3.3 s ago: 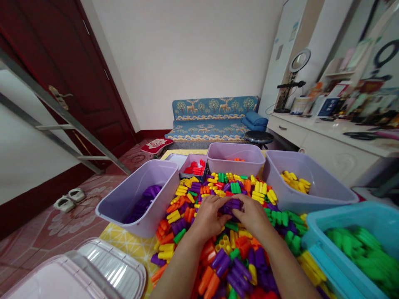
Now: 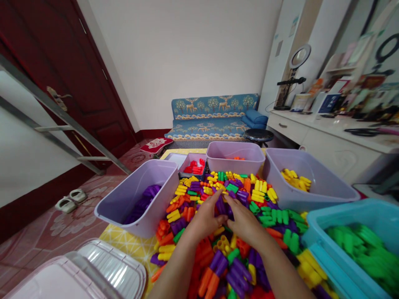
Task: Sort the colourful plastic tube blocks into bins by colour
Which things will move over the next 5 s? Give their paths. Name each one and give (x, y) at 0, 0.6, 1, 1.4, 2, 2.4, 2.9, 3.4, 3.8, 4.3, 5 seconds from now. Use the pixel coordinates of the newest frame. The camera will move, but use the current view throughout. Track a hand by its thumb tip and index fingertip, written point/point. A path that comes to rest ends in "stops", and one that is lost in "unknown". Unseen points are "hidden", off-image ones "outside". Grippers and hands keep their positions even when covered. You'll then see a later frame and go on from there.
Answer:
purple tube block: (222, 206) (222, 188) (222, 189) (213, 189) (214, 196) hidden hidden hidden hidden hidden hidden
purple tube block: hidden hidden hidden hidden hidden hidden (214, 196) (214, 196) (216, 194) (218, 192) (176, 172)
purple tube block: hidden hidden hidden hidden hidden (228, 209) (229, 192) (231, 189) (226, 193) (231, 188) (234, 184)
left hand: (224, 217)/(223, 189) (225, 198)/(222, 170) (223, 197)/(225, 172) (213, 196)/(217, 173) (213, 204)/(212, 177) (224, 230)/(225, 200) (225, 196)/(226, 184) (229, 200)/(222, 179) (224, 199)/(218, 184) (215, 183)/(218, 177) (179, 176)/(175, 171)
right hand: (229, 217)/(222, 194) (229, 199)/(221, 182) (227, 198)/(222, 183) (232, 196)/(228, 188) (237, 204)/(236, 191) (232, 216)/(224, 204) (230, 196)/(228, 192) (234, 190)/(235, 189) (228, 194)/(230, 194) (228, 192)/(228, 190) (236, 188)/(236, 185)

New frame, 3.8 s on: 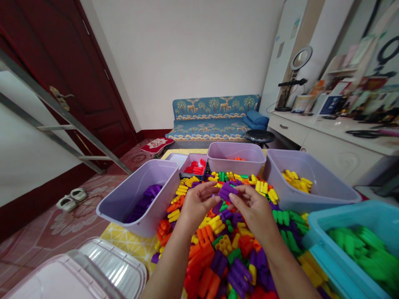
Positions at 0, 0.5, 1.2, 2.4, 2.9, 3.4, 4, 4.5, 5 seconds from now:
purple tube block: (217, 194) (220, 192) (178, 171) hidden hidden hidden hidden hidden hidden
purple tube block: (228, 193) (232, 188) (235, 185) (229, 202) (218, 198) (157, 164) hidden hidden hidden
left hand: (225, 199)/(219, 185) (217, 183)/(220, 178) (181, 176)/(177, 170) (220, 206)/(222, 198) (225, 204)/(224, 195) (161, 173)/(158, 168) (160, 173)/(137, 164) (209, 207)/(212, 193) (219, 205)/(223, 191)
right hand: (230, 194)/(231, 194) (230, 192)/(229, 190) (237, 188)/(237, 185) (231, 205)/(228, 203) (225, 204)/(222, 194) (230, 196)/(229, 190) (231, 195)/(231, 188) (230, 214)/(229, 202) (226, 199)/(223, 190)

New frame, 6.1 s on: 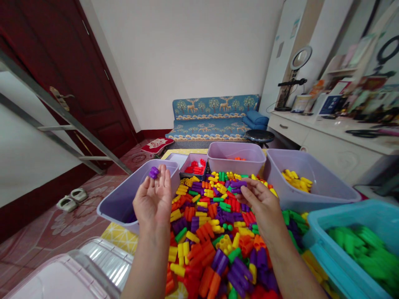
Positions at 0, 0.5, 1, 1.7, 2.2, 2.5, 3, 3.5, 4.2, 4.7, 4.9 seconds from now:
small purple tube block: hidden hidden hidden (212, 185) (169, 173) (166, 173) hidden hidden hidden hidden hidden
green tube block: (225, 206) (225, 206) (225, 206) (225, 206) (225, 206) (225, 206) (225, 206) (225, 206) (236, 189) hidden hidden
left hand: (152, 178)/(152, 170) (146, 179)/(145, 169) (164, 173)/(171, 165) (217, 191)/(216, 187) (171, 179)/(174, 170) (169, 179)/(173, 170) (158, 185)/(160, 172) (217, 210)/(214, 196) (219, 205)/(222, 190) (220, 206)/(223, 196) (217, 204)/(218, 192)
right hand: (242, 186)/(242, 181) (247, 185)/(248, 178) (245, 186)/(245, 178) (229, 194)/(228, 191) (238, 189)/(236, 187) (269, 180)/(253, 176) (274, 181)/(255, 175) (232, 212)/(230, 201) (238, 192)/(237, 184) (397, 210)/(366, 183) (320, 185)/(308, 174)

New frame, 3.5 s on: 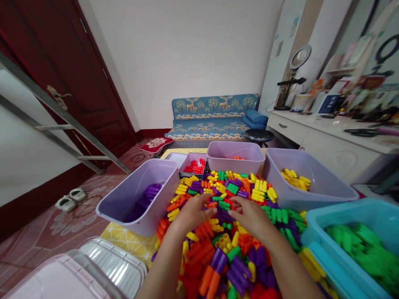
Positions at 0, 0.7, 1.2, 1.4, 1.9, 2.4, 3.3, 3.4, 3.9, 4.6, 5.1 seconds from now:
green tube block: (224, 205) (235, 188) hidden hidden hidden hidden hidden hidden hidden hidden hidden
green tube block: (233, 189) (233, 189) (233, 189) (233, 189) (233, 189) (228, 196) (377, 198) (382, 199) hidden hidden hidden
purple tube block: hidden hidden hidden hidden hidden hidden hidden hidden hidden (230, 200) (188, 175)
left hand: (217, 209)/(214, 196) (218, 204)/(221, 189) (220, 206)/(222, 195) (217, 203)/(218, 191) (220, 212)/(224, 204) (217, 207)/(221, 203) (219, 212)/(224, 203) (219, 212)/(224, 203) (219, 212)/(223, 206) (222, 204)/(223, 196) (193, 180)/(192, 175)
right hand: (231, 211)/(230, 200) (237, 191)/(236, 184) (394, 208)/(365, 182) (319, 184)/(307, 173) (227, 204)/(228, 194) (229, 198)/(233, 202) outside/(376, 178) outside/(382, 181) (242, 210)/(238, 200) (233, 196)/(228, 192) (237, 187)/(235, 182)

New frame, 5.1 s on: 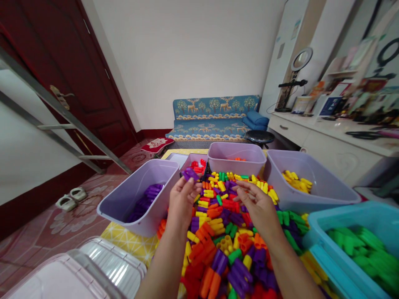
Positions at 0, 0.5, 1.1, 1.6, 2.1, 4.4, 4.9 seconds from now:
bunch of mixed tube blocks: hidden hidden hidden hidden hidden (252, 275) (237, 260)
left hand: (195, 180)/(194, 176) (179, 178)/(185, 173) (207, 192)/(207, 189) (216, 206)/(218, 198) (214, 208)/(216, 200) (191, 281)/(175, 245) (216, 289)/(207, 239)
right hand: (238, 188)/(236, 183) (236, 192)/(233, 188) (203, 289)/(189, 291) (233, 222)/(229, 210) unknown

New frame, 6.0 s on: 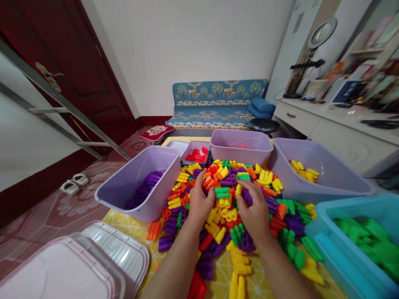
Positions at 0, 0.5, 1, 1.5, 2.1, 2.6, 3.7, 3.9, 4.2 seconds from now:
bunch of mixed tube blocks: (224, 193) (227, 212) stops
orange tube block: hidden hidden (236, 189) (234, 187) (240, 138) hidden hidden hidden hidden
orange tube block: (211, 183) (214, 182) (213, 182) (218, 186) (218, 187) (219, 187) hidden hidden hidden
purple tube block: hidden hidden hidden hidden hidden hidden (209, 176) (184, 164) (147, 175)
left hand: (212, 189)/(206, 171) (216, 190)/(213, 174) (217, 187)/(214, 175) (218, 190)/(216, 176) (216, 189)/(220, 182) (217, 191)/(220, 180) (209, 181)/(208, 177) (186, 169)/(184, 167) (156, 167)/(161, 158)
right hand: (240, 194)/(237, 183) (235, 196)/(229, 189) (240, 191)/(238, 185) (238, 188)/(238, 181) (250, 170)/(252, 159) (235, 192)/(231, 174) (228, 190)/(232, 174) stops

